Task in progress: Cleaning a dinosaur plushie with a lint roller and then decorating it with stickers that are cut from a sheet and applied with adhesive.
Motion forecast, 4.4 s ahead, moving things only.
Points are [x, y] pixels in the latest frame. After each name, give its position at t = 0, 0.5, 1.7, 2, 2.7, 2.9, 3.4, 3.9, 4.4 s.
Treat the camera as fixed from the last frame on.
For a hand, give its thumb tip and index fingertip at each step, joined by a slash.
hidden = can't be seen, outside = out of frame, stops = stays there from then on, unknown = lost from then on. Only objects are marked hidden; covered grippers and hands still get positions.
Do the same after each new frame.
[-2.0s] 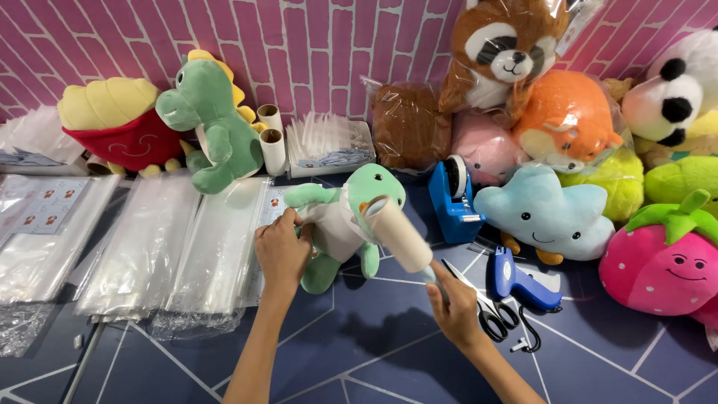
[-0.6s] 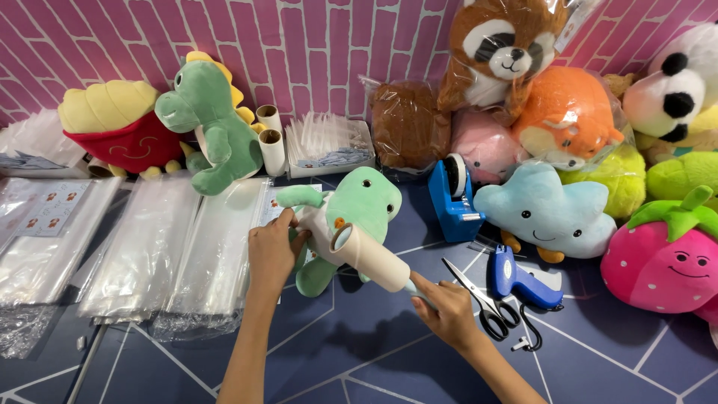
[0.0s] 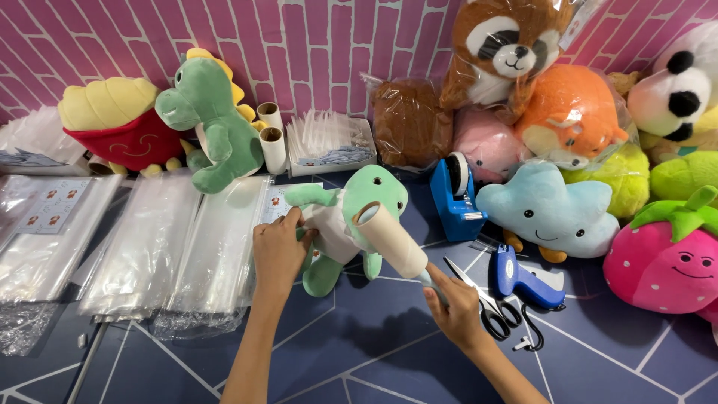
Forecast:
light green dinosaur plushie with white belly: [342, 222] [345, 222] [343, 222] [339, 223] [342, 219] [344, 221] [350, 219] [351, 216] [330, 203]
lint roller with light blue handle: [402, 251] [405, 245] [403, 251] [401, 250] [381, 270] [427, 237] [421, 236] [421, 237] [402, 251]
left hand: [314, 231]/[298, 231] [317, 231]/[301, 232] [310, 231]/[296, 232] [307, 231]/[295, 233] [312, 232]/[296, 233] [313, 233]/[296, 234] [323, 233]/[309, 236] [320, 227]/[306, 232] [285, 213]/[284, 216]
right hand: [428, 289]/[425, 263] [433, 285]/[430, 258] [429, 289]/[422, 264] [420, 290]/[410, 274] [412, 303]/[405, 279] [438, 280]/[422, 273] [432, 277]/[418, 275] [434, 279]/[422, 272] [424, 290]/[418, 275]

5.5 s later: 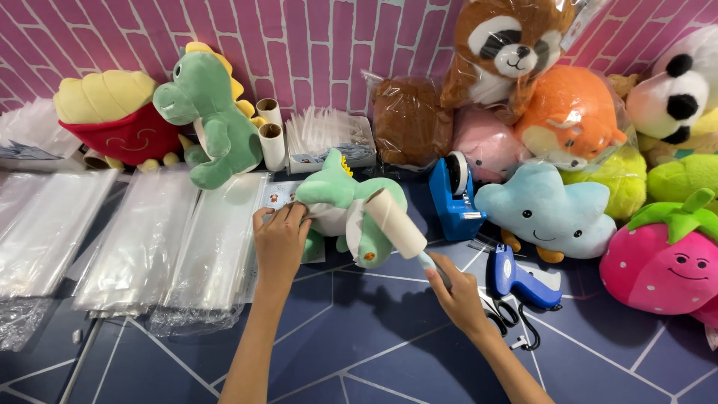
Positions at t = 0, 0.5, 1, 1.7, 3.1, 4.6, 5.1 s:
lint roller with light blue handle: [405, 235] [402, 243] [398, 247] [378, 277] [424, 231] [432, 237] [431, 234]
left hand: [308, 221]/[303, 213] [307, 220]/[300, 208] [308, 220]/[299, 206] [305, 220]/[297, 204] [307, 218]/[298, 222] [330, 228]/[315, 237] [320, 224]/[307, 232]
right hand: [426, 269]/[422, 260] [422, 272]/[419, 264] [419, 276]/[417, 275] [405, 292]/[416, 300] [437, 267]/[432, 285] [442, 275]/[428, 281] [443, 272]/[429, 281]

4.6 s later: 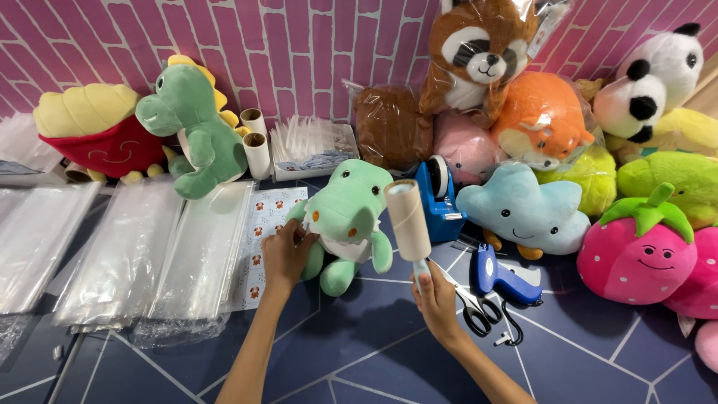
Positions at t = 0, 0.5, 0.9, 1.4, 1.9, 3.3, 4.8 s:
light green dinosaur plushie with white belly: [343, 222] [337, 218] [343, 222] [354, 227] [361, 223] [364, 193] [367, 189]
lint roller with light blue handle: [413, 238] [412, 236] [406, 236] [418, 222] stops
left hand: [315, 234]/[300, 244] [305, 230]/[292, 239] [311, 237]/[299, 247] [323, 245]/[310, 253] [332, 245]/[320, 258] [343, 215]/[333, 222] [282, 273]/[247, 249]
right hand: [424, 275]/[411, 282] [425, 272]/[412, 282] [421, 269]/[409, 279] [427, 260]/[428, 234] [413, 262]/[418, 249] [376, 223]/[401, 195] [292, 291]/[289, 265]

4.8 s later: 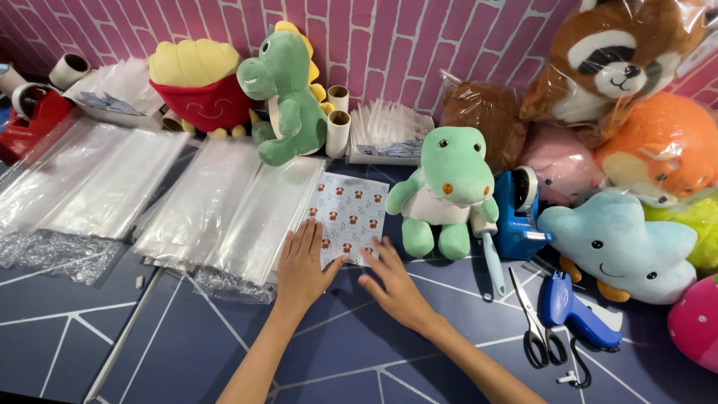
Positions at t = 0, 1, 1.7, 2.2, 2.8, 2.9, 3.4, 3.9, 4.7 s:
dog sticker sheet with white margin: [344, 218] [344, 218] [344, 218] [344, 218] [343, 215] [345, 212] [370, 186] [450, 172] [386, 156]
left hand: [349, 257]/[320, 226] [357, 262]/[321, 227] [356, 262]/[325, 225] [357, 262]/[326, 227] [354, 256]/[326, 229] [351, 255]/[325, 228] [343, 245]/[317, 204] [393, 261]/[392, 241] [379, 255]/[374, 240]
right hand: [360, 278]/[360, 251] [372, 237]/[365, 230] [398, 235]/[386, 234] [405, 229]/[388, 233] [382, 231]/[377, 230] [363, 233]/[360, 232] [422, 231]/[420, 212] [512, 224]/[492, 206] [552, 349]/[565, 349]

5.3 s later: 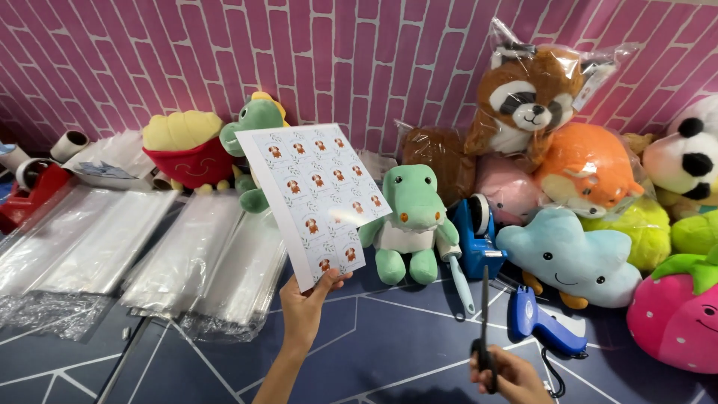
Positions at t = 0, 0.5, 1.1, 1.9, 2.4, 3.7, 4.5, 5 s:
dog sticker sheet with white margin: [314, 199] [267, 188] [281, 183] [278, 182] [296, 183] [301, 184] stops
black-handled scissors: [484, 337] [345, 322] [329, 302] stops
left hand: [335, 272]/[334, 256] [290, 262]/[280, 251] [297, 265]/[292, 259] [301, 264]/[292, 253] [309, 267]/[306, 263] [312, 269]/[310, 268] stops
right hand: [477, 372]/[470, 365] [345, 350]/[350, 347] [323, 325]/[326, 310] [324, 329]/[327, 316] [320, 326]/[325, 316] [326, 323]/[325, 314] stops

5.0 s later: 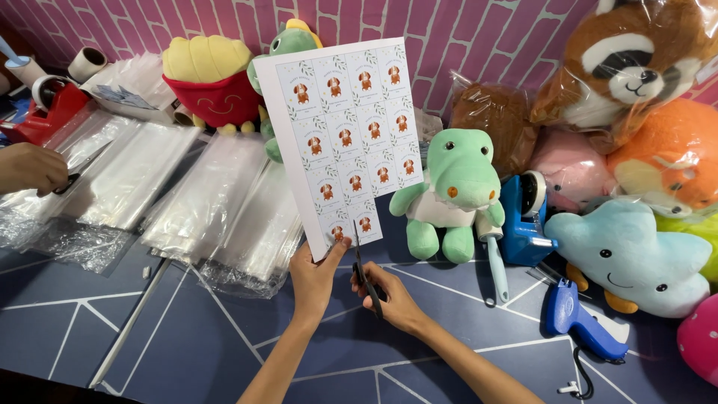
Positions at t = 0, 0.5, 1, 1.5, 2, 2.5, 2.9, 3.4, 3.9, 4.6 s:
dog sticker sheet with white margin: [342, 140] [344, 140] [344, 139] [343, 139] [340, 139] [338, 139] [338, 139] [339, 140] [341, 139] [337, 164]
left hand: [347, 239]/[344, 237] [348, 241]/[343, 237] [347, 240]/[342, 237] [354, 234]/[334, 262] [352, 237]/[334, 262] [354, 233]/[334, 263] [354, 234]/[334, 262] [356, 233]/[335, 262] [357, 234]/[338, 262] [352, 239]/[338, 228]
right hand: [363, 300]/[354, 285] [363, 301]/[357, 288] [361, 299]/[361, 290] [354, 298]/[359, 291] [353, 293]/[359, 291] [353, 291]/[361, 293] [353, 290]/[362, 294] [355, 289]/[365, 295] [356, 287]/[365, 294] [364, 287]/[368, 294]

